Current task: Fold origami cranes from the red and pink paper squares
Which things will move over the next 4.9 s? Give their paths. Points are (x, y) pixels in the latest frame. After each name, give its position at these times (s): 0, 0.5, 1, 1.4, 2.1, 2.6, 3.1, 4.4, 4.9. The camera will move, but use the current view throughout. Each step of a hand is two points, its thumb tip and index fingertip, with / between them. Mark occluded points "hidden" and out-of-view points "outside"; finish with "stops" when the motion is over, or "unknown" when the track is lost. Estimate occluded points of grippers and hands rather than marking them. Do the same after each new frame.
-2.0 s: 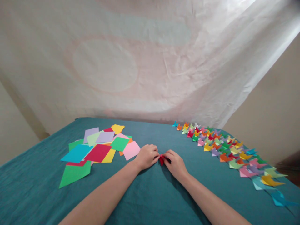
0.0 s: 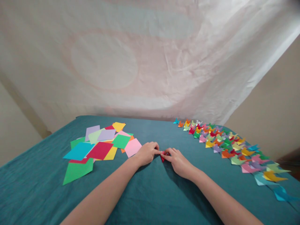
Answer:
left hand: (157, 153)/(163, 155) (158, 153)/(162, 154) (157, 154)/(161, 155) (157, 154)/(161, 155) (160, 164)/(166, 161) (154, 165)/(166, 161) (155, 163)/(165, 161) (156, 162)/(166, 159) (156, 162)/(165, 158)
right hand: (169, 159)/(160, 156) (173, 163)/(161, 158) (176, 169)/(161, 161) (177, 170)/(160, 163) (176, 173)/(161, 165) (177, 170)/(163, 167) (174, 159)/(162, 153) (174, 155)/(166, 155) (174, 155)/(165, 154)

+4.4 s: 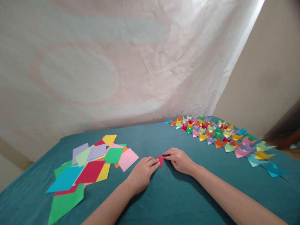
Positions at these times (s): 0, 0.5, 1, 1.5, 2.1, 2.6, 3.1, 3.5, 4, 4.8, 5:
right hand: (170, 158)/(162, 160) (171, 159)/(161, 159) (170, 162)/(158, 158) (168, 162)/(158, 161) (167, 165)/(158, 162) (171, 168)/(159, 167) (173, 170)/(160, 170) (173, 166)/(159, 168) (164, 162)/(160, 159) (164, 164)/(162, 162) (164, 164)/(162, 163)

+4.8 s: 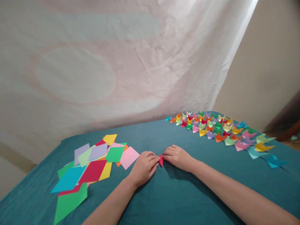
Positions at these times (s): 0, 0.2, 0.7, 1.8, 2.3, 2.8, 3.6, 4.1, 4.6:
left hand: (158, 165)/(163, 161) (159, 165)/(162, 161) (160, 161)/(162, 160) (159, 158)/(160, 156) (159, 158)/(159, 156) (159, 159)/(160, 155) (161, 162)/(163, 160) (160, 166)/(163, 160) (159, 167)/(162, 160)
right hand: (165, 161)/(162, 159) (165, 161)/(163, 160) (165, 159)/(163, 160) (164, 156)/(163, 156) (163, 155)/(163, 157) (162, 154)/(163, 156) (163, 155)/(163, 155) (164, 157)/(159, 154) (164, 158)/(159, 156)

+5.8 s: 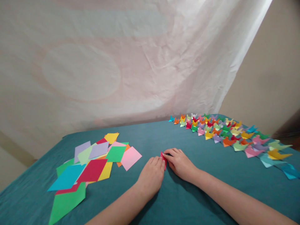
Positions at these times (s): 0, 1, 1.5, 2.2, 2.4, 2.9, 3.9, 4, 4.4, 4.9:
left hand: (162, 169)/(166, 161) (161, 168)/(165, 160) (161, 168)/(166, 160) (161, 169)/(166, 160) (161, 169)/(166, 160) (161, 169)/(165, 162) (161, 168)/(166, 161) (160, 170)/(167, 161) (156, 172)/(168, 169) (152, 174)/(169, 170)
right hand: (167, 160)/(162, 157) (168, 160)/(161, 156) (168, 160)/(161, 156) (168, 160)/(161, 157) (167, 161)/(161, 156) (165, 156)/(162, 155) (168, 160)/(163, 157) (168, 161)/(162, 157) (168, 162)/(162, 156) (174, 166)/(162, 161)

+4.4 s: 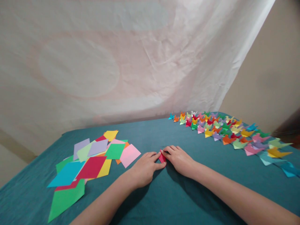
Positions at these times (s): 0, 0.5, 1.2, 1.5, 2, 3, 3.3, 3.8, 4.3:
left hand: (154, 169)/(167, 166) (151, 171)/(167, 168) (160, 164)/(160, 157) (164, 168)/(161, 156) (163, 166)/(161, 157) (167, 173)/(167, 157) (167, 174)/(167, 158) (166, 176)/(166, 161) (166, 176)/(166, 161)
right hand: (167, 159)/(161, 154) (173, 163)/(161, 158) (171, 163)/(162, 159) (172, 164)/(161, 159) (171, 164)/(162, 160) (173, 161)/(163, 159) (174, 160)/(163, 156) (170, 163)/(161, 156) (167, 161)/(161, 156)

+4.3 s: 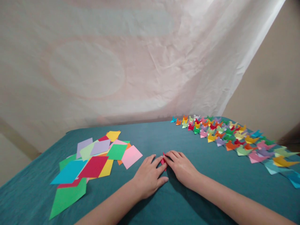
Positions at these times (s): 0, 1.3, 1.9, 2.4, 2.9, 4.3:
right hand: (169, 164)/(163, 158) (173, 165)/(164, 163) (173, 165)/(165, 164) (174, 167)/(165, 164) (176, 165)/(165, 163) (173, 166)/(164, 165)

